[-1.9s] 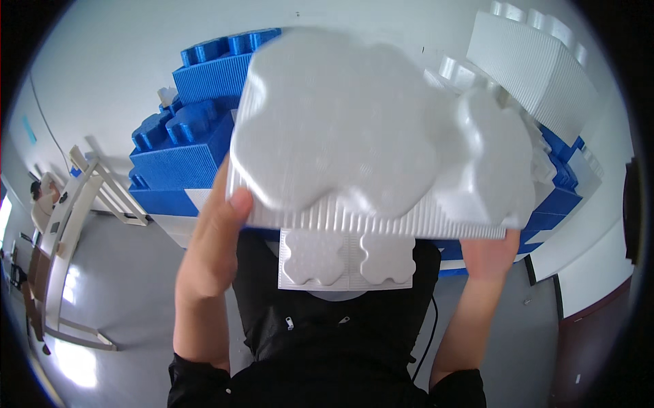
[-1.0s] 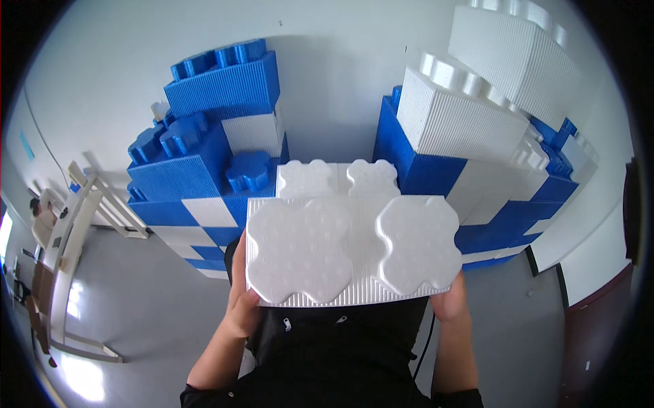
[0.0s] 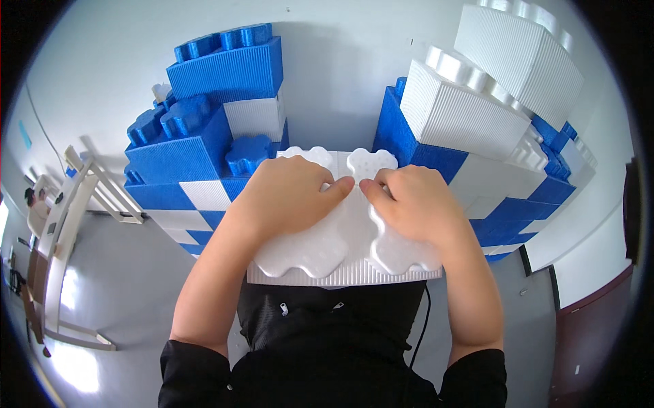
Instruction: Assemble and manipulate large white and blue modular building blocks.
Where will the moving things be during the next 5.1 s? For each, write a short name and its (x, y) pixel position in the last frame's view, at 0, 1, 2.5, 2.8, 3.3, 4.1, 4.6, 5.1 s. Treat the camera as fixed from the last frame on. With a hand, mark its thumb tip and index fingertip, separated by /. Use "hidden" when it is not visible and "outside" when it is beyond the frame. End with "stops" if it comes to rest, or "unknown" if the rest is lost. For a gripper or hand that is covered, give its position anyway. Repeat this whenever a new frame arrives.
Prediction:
large white two-stud foam block: (349, 231) (350, 265) (349, 242) stops
large white two-stud foam block: (518, 63) (518, 63) (337, 129) (341, 149) (347, 144) (349, 149) (345, 149) (342, 150)
left hand: (344, 186)/(321, 196) (340, 227)/(310, 233) (224, 170)/(189, 146) (231, 163)/(242, 136) (259, 166)/(256, 137) (267, 172)/(263, 144) (263, 173)/(260, 146) (262, 179)/(262, 153)
right hand: (370, 186)/(389, 197) (369, 231)/(390, 230) (436, 150)/(420, 140) (425, 162)/(413, 158) (432, 173)/(416, 152) (430, 181)/(411, 167) (424, 179)/(406, 162) (421, 179)/(406, 161)

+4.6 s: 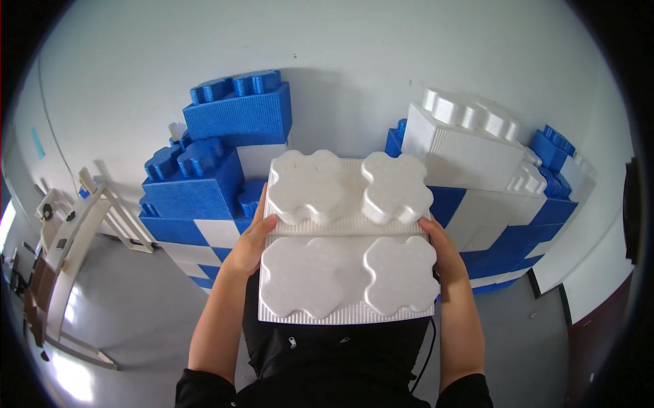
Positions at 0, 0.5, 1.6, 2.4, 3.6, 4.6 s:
left hand: (274, 217)/(271, 190) (274, 223)/(274, 197) (276, 228)/(274, 204) (286, 226)/(287, 202) (271, 277)/(291, 266) (267, 273)/(295, 263)
right hand: (422, 219)/(407, 204) (420, 220)/(406, 202) (423, 229)/(414, 205) (422, 229)/(415, 209) (447, 261)/(417, 252) (456, 268)/(426, 251)

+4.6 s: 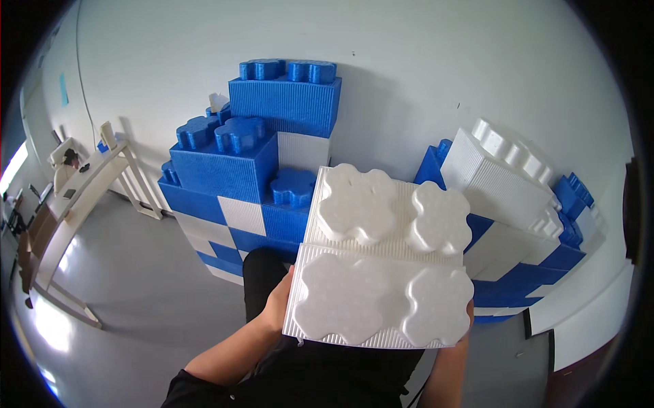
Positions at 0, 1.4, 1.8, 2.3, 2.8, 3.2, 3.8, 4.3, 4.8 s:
large white two-stud foam block: (378, 300) (375, 306) (409, 322) (443, 318) (591, 186) (544, 121) (539, 130) stops
large white two-stud foam block: (390, 211) (390, 211) (390, 211) (390, 211) (390, 211) (390, 211) (383, 216) (393, 223) (397, 223)
left hand: (292, 268)/(322, 263) (279, 279)/(305, 272) (321, 295)/(322, 251) (319, 244)/(354, 246) (360, 277)/(368, 260) (361, 284)/(369, 257) (354, 307)/(364, 280) (322, 285)/(331, 263) (375, 241)/(377, 182)
right hand: (473, 295)/(447, 273) (464, 303)/(443, 283) (490, 317)/(472, 291) (553, 326)/(551, 283) (605, 289)/(613, 271) (552, 142)/(585, 171) (420, 229)/(452, 181) (412, 250)/(442, 195) (406, 246)/(451, 196)

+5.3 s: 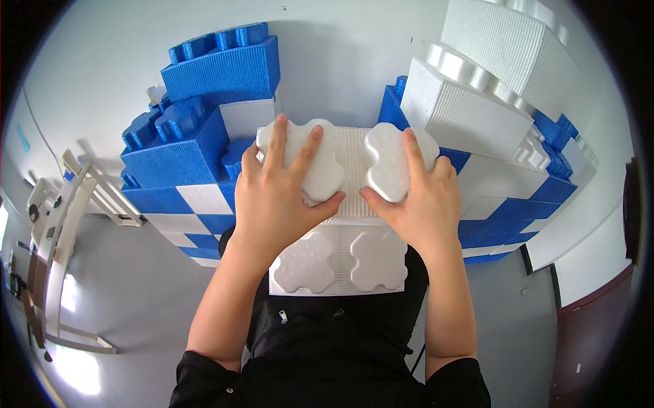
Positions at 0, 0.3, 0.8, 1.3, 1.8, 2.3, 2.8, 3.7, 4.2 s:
right hand: (371, 197)/(412, 137) (370, 197)/(411, 137) (370, 196)/(412, 139) (411, 189)/(435, 151) (447, 203)/(421, 186) (445, 201)/(427, 187) (447, 204)/(429, 188) (448, 204)/(428, 192) (450, 199)/(433, 186)

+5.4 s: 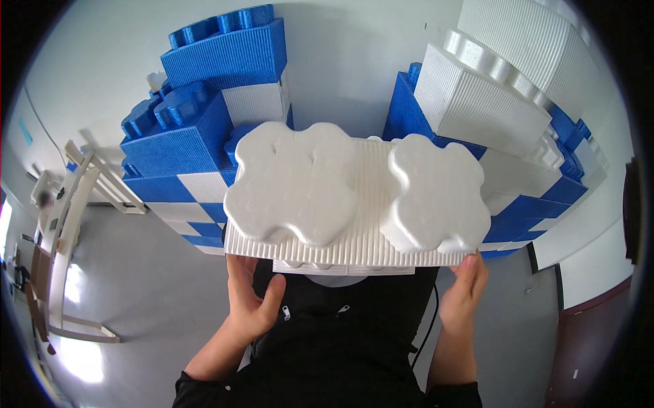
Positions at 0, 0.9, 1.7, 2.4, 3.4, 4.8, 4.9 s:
large white two-stud foam block: (358, 200) (367, 224) (362, 224) (359, 230) (357, 266) stops
left hand: (278, 278)/(245, 231) (286, 200)/(274, 143) (356, 163)/(333, 167) (347, 174)/(329, 178) (346, 223)/(331, 222) (363, 223)/(328, 226) (363, 224)/(327, 227)
right hand: (472, 254)/(453, 233) (505, 205)/(497, 166) (389, 163)/(406, 177) (382, 177)/(402, 190) (385, 225)/(413, 230) stops

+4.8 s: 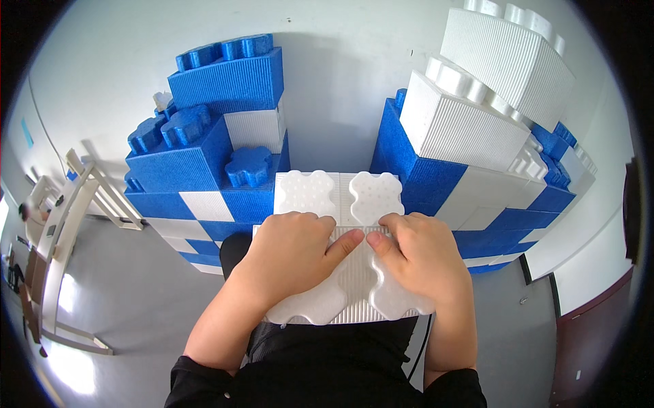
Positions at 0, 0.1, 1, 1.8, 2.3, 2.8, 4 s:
large white two-stud foam block: (507, 62) (507, 62) (507, 62) (507, 62) (512, 49) (340, 147) (346, 165)
left hand: (351, 236)/(320, 241) (352, 238)/(319, 242) (354, 242)/(320, 241) (350, 237)/(318, 240) (351, 235)/(319, 239) (355, 266)/(354, 255) (322, 209)/(308, 144)
right hand: (370, 236)/(397, 242) (367, 236)/(397, 243) (367, 238)/(398, 244) (536, 123)/(509, 120) (542, 134)/(535, 116) (441, 161)/(426, 151) (363, 171)/(380, 123)

